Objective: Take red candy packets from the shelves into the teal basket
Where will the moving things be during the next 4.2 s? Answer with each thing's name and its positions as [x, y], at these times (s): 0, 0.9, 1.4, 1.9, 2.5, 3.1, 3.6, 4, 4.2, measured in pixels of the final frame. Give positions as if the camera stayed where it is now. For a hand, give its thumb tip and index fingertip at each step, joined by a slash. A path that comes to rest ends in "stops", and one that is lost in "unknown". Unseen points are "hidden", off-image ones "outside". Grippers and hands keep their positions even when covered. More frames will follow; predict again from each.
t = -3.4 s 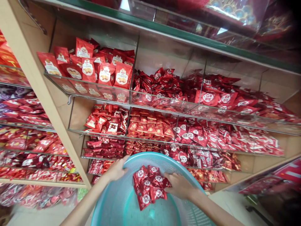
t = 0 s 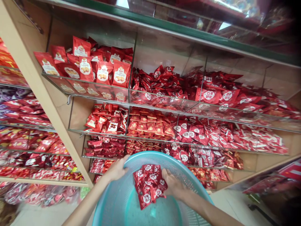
teal plastic basket: [151, 201] [152, 176] [151, 175] [152, 173] [153, 172] stops
right hand: [165, 196]/[160, 177] [154, 91]/[162, 95] [158, 96]/[157, 98] [155, 105]/[155, 101] [161, 97]/[160, 94] [147, 100]/[157, 99] [154, 97]/[155, 94] [165, 88]/[163, 82] [160, 100]/[159, 96]

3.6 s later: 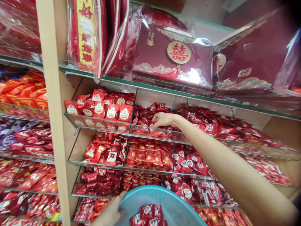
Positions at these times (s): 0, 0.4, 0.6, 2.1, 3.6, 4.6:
right hand: [152, 129]/[153, 125] [161, 122]/[159, 116] [158, 131]/[157, 127] [153, 133]/[152, 132] [160, 130]/[159, 119] [157, 124]/[156, 118]

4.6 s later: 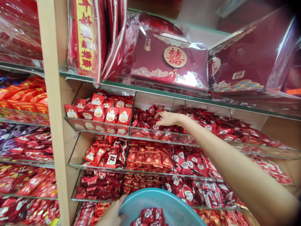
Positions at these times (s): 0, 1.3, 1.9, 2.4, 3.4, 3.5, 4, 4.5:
teal plastic basket: [154, 215] [155, 218] outside outside outside outside outside outside
handful of red candy packets: hidden hidden [156, 123] [186, 136] [169, 219] [171, 217] [169, 217] [170, 213]
right hand: [156, 127]/[155, 120] [156, 133]/[153, 122] [159, 132]/[156, 122] [182, 145]/[177, 130] [170, 222]/[170, 217] [171, 220]/[172, 217] [166, 215]/[174, 215] [169, 215]/[169, 203]

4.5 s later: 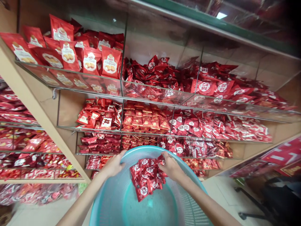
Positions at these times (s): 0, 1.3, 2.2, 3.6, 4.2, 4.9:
teal plastic basket: [150, 196] [151, 165] [150, 162] [151, 162] [150, 162] [149, 160]
right hand: [160, 163]/[161, 155] [163, 98]/[166, 86] [158, 99]/[152, 90] [154, 92]/[148, 89] [164, 99]/[158, 92] [152, 90]/[150, 86]

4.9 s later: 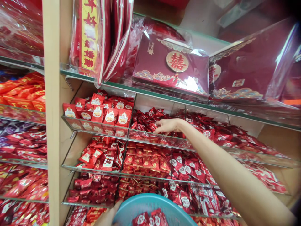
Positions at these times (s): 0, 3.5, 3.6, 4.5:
teal plastic basket: [150, 217] outside outside outside
left hand: [114, 225]/[121, 201] [115, 223]/[121, 200] [115, 223]/[121, 200] [120, 221]/[126, 199]
right hand: [154, 135]/[152, 130] [152, 131]/[154, 133] [155, 128]/[156, 130] unknown

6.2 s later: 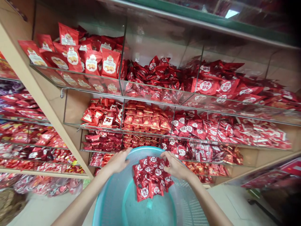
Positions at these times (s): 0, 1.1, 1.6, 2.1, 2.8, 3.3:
teal plastic basket: [150, 196] [150, 193] [152, 174] [152, 168] [154, 166] [153, 165]
right hand: [166, 168]/[161, 158] [165, 165]/[158, 158] [166, 116]/[156, 113] [164, 87]/[168, 82] [165, 84]/[167, 86] [162, 83]/[169, 78]

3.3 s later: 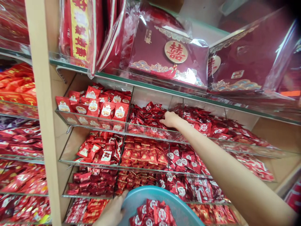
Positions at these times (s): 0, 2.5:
right hand: [159, 122]/[164, 118] [149, 132]/[151, 124]

